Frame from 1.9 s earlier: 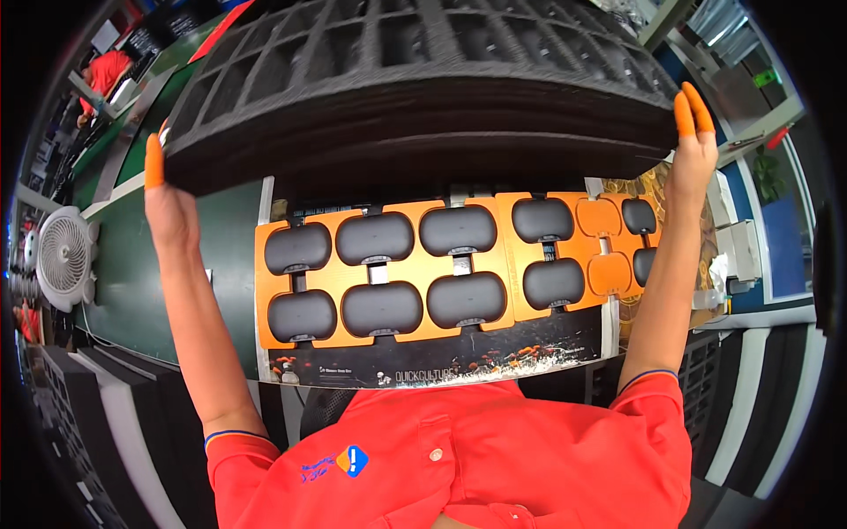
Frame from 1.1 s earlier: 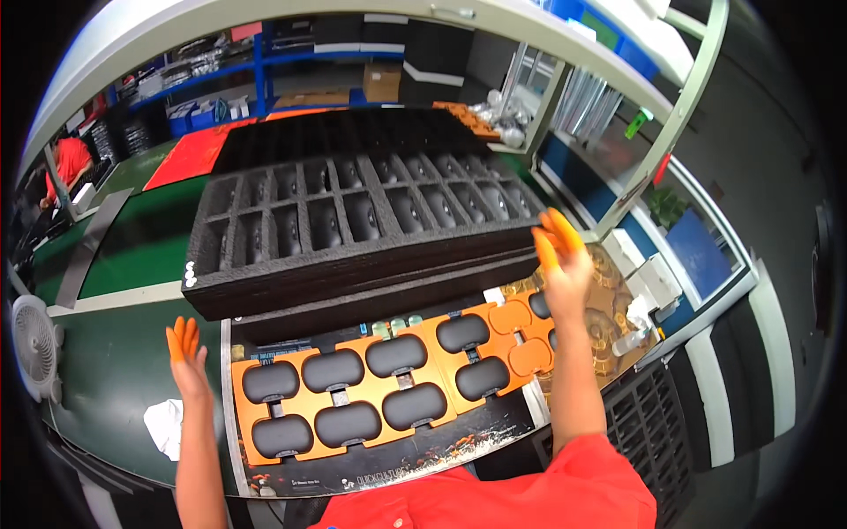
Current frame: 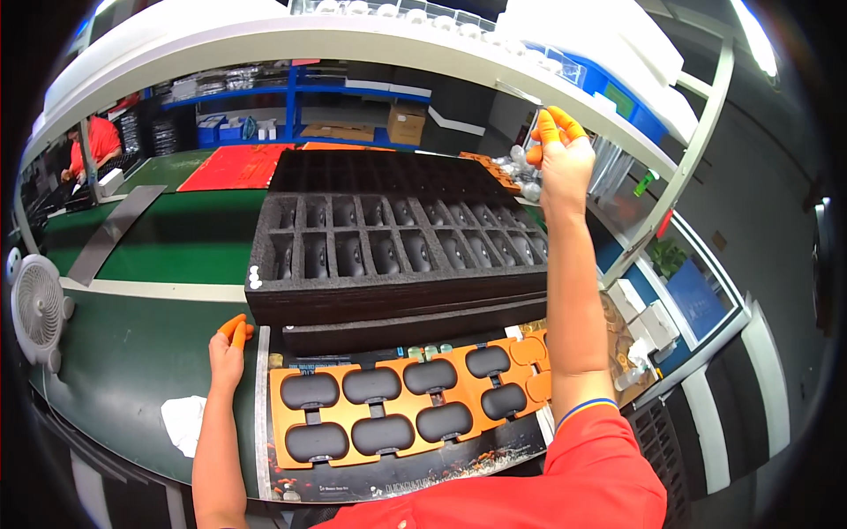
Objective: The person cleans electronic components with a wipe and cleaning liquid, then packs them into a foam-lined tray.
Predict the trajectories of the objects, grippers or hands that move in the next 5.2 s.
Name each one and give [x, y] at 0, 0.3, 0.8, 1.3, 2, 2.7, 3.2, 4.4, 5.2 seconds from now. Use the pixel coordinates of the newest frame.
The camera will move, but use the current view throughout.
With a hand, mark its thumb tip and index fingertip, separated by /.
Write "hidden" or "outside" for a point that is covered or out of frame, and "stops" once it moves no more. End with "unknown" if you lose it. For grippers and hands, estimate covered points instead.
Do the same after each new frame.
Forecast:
metal tweezers: [521, 95] [498, 160] [498, 157] [432, 250] [326, 397] [331, 408] [395, 397] [511, 355] [523, 359]
left hand: [242, 326]/[244, 316] [246, 329]/[248, 319] [254, 327]/[253, 318] [261, 336]/[258, 329] [305, 384]/[300, 360] [304, 383]/[298, 358] [365, 400]/[365, 380] [426, 391]/[432, 369] [465, 379]/[471, 357]
right hand: [547, 124]/[546, 120] [498, 164]/[495, 154] [495, 177]/[489, 166] [417, 199]/[427, 209] [329, 403]/[324, 393] [332, 411]/[322, 404] [390, 397]/[385, 391] [484, 377]/[485, 366] [503, 382]/[501, 376]

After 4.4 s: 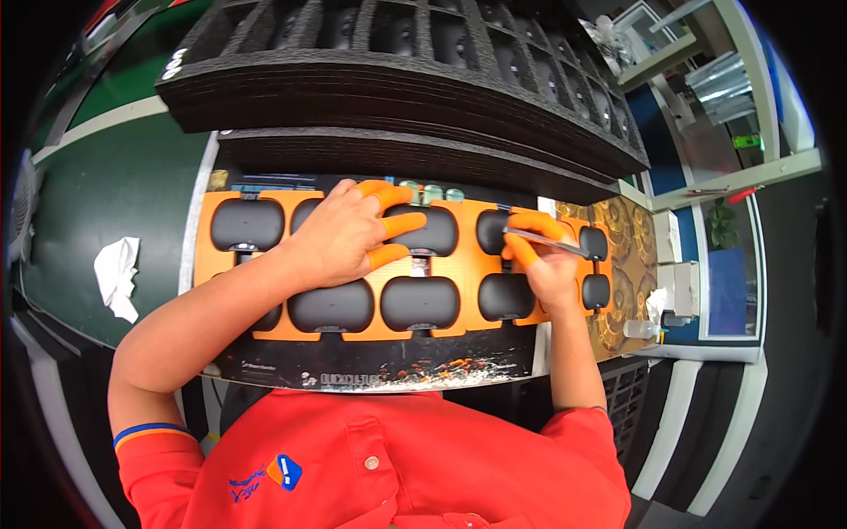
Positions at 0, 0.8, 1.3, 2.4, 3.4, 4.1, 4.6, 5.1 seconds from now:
metal tweezers: [545, 241] [550, 250] [533, 328] [453, 346] [391, 321] [288, 336] [270, 346] [373, 262]
left hand: [410, 248]/[427, 218] [468, 245]/[486, 216] [399, 241]/[424, 219] [403, 299]/[431, 216] [342, 274]/[340, 238] [282, 238]/[288, 202] [271, 230]/[275, 199] [282, 223]/[286, 189]
right hand: [495, 251]/[501, 237] [515, 266]/[516, 257] [510, 321]/[515, 311] [430, 331]/[431, 319] [355, 339]/[355, 324] [273, 329]/[262, 320] [259, 333]/[251, 322] [323, 281]/[322, 276]

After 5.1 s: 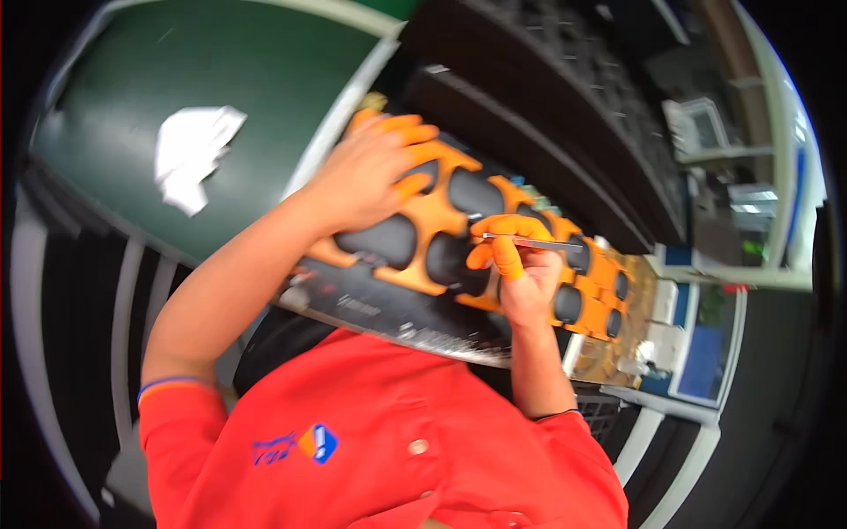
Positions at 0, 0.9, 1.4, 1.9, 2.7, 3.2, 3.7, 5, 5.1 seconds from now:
clear squeeze bottle with green needle tip: [633, 366] [633, 366] [633, 366] [633, 366] [607, 312] [587, 307] [588, 303] [496, 265] [467, 257]
left hand: [417, 179]/[430, 150] [339, 264]/[350, 238] [323, 259]/[338, 232] [309, 26]/[317, 21] [293, 48]/[299, 33] [281, 52]/[292, 37] [280, 55]/[290, 40] [344, 59]/[348, 46] [346, 60]/[350, 46]
right hand: [476, 244]/[469, 239] [682, 189]/[689, 177] [554, 322]/[564, 306] [649, 355]/[658, 367] [628, 326]/[621, 305] [596, 303]/[596, 294] [597, 301]/[595, 291] [460, 269]/[497, 236] [434, 267]/[475, 226]

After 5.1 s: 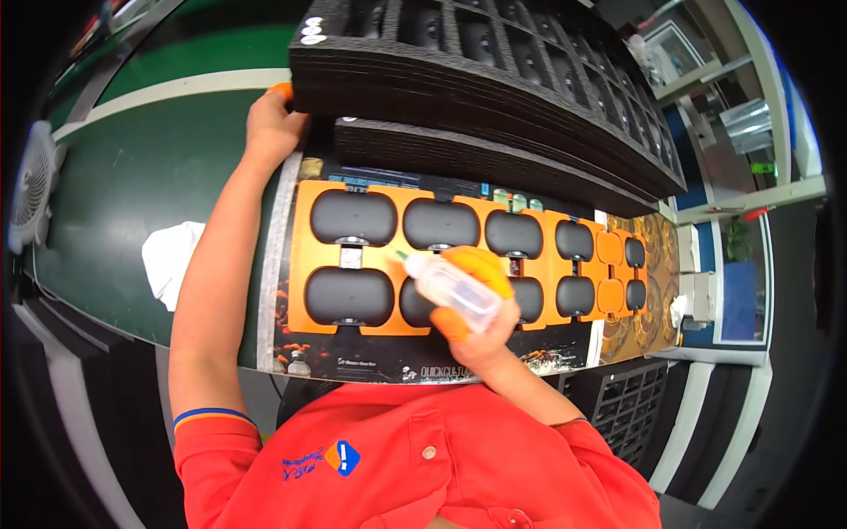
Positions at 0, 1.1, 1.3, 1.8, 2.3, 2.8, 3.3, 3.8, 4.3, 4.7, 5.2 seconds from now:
black foam compartment tray: [510, 53] [510, 53] [510, 53] [510, 53] [510, 53] [510, 53] [530, 57] [500, 76] [475, 73] stops
clear squeeze bottle with green needle tip: [453, 288] [451, 351] [518, 349] [558, 350] [580, 348] [605, 334] [674, 320] [682, 325] stops
black oval plastic case: [634, 251] [634, 251] [634, 251] [634, 251] [634, 251] [634, 251] [634, 251] [634, 251] [636, 257] [619, 171] outside
black oval plastic case: [635, 295] [635, 295] [635, 295] [635, 295] [635, 295] [635, 295] [635, 295] [635, 295] [640, 297] [711, 315] [624, 59]
left hand: [295, 113]/[294, 98] [299, 108]/[299, 93] [291, 109]/[294, 93] [271, 114]/[277, 98] [256, 118]/[264, 101] [236, 105]/[237, 96] [458, 102]/[492, 57] [445, 242]/[498, 188] [627, 264]/[632, 249] [652, 287]/[648, 281] outside
right hand: [420, 310]/[451, 259] [428, 373]/[442, 322] [515, 374]/[504, 324] [560, 365]/[546, 330] [596, 357]/[578, 331] [625, 336]/[607, 319] [676, 323]/[676, 308] [653, 298]/[664, 272] [638, 311]/[653, 283] [696, 328]/[713, 300] [635, 97]/[622, 46]

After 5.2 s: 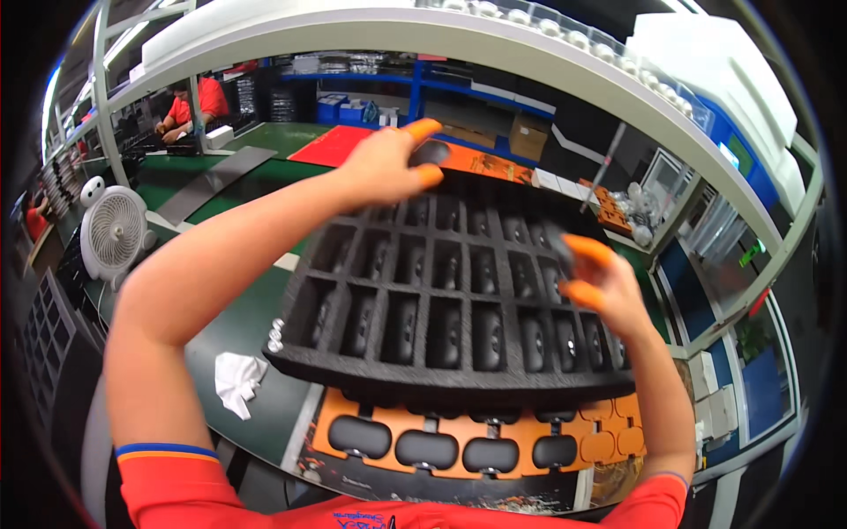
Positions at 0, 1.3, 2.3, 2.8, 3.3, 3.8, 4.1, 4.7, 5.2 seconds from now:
black oval plastic case: hidden hidden [578, 412] [571, 318] [456, 174] hidden hidden hidden hidden
black oval plastic case: [360, 435] [360, 435] [360, 435] [360, 435] [360, 435] [360, 435] [363, 433] [370, 429] [489, 192]
black oval plastic case: [490, 455] [490, 455] [490, 455] [490, 455] [490, 455] [490, 455] [490, 455] [487, 447] [528, 237]
black oval plastic case: [555, 451] [555, 451] [514, 317] [477, 224] [425, 176] hidden hidden hidden hidden
left hand: [434, 176]/[435, 134] [382, 175]/[380, 169] [547, 470]/[564, 444] [482, 244]/[488, 190] [427, 171]/[419, 165] [433, 182]/[424, 175] [445, 389]/[481, 354] [353, 448]/[380, 414] [495, 223]/[486, 173]
right hand: [566, 286]/[565, 240] [467, 349]/[484, 327] [576, 430]/[591, 403] [585, 353]/[592, 291] [447, 183]/[443, 164] [439, 182]/[444, 173] [451, 178]/[454, 153] [490, 473]/[501, 427] [543, 267]/[541, 212]

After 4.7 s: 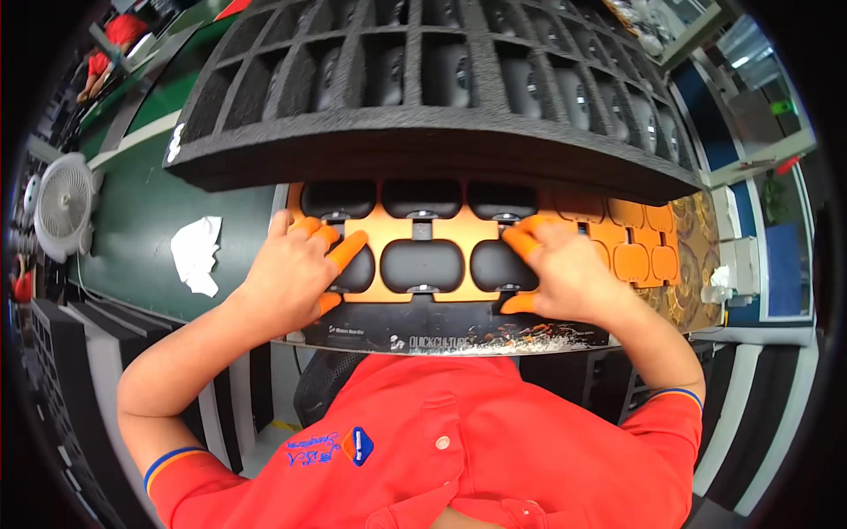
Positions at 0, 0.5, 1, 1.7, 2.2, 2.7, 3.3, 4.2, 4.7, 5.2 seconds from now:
black oval plastic case: [337, 198] [337, 198] [337, 198] [337, 198] [337, 198] [337, 198] [337, 198] [337, 198] [344, 214] [563, 0]
black oval plastic case: [421, 198] [421, 198] [421, 198] [421, 198] [421, 198] [421, 198] [421, 198] [421, 198] [399, 214] [617, 32]
black oval plastic case: [502, 201] [502, 201] [502, 201] [502, 201] [576, 214] [674, 239] outside hidden hidden hidden
black oval plastic case: [349, 264] outside outside hidden hidden hidden hidden hidden hidden hidden
black oval plastic case: [421, 266] [421, 266] [421, 266] [421, 266] [529, 292] outside hidden hidden hidden hidden
black oval plastic case: [500, 264] outside outside hidden hidden hidden hidden hidden hidden hidden
left hand: [337, 296]/[357, 242] outside outside [422, 305]/[449, 264] [507, 322]/[561, 234] outside outside [350, 248]/[392, 227] [325, 243]/[348, 188] [577, 1]/outside
right hand: [509, 299]/[514, 235] [535, 23]/outside outside [520, 298]/[509, 246] [489, 244]/[488, 206] [655, 317]/[635, 225] outside [505, 218]/[489, 179] [418, 242]/[418, 211] [637, 52]/[627, 12]

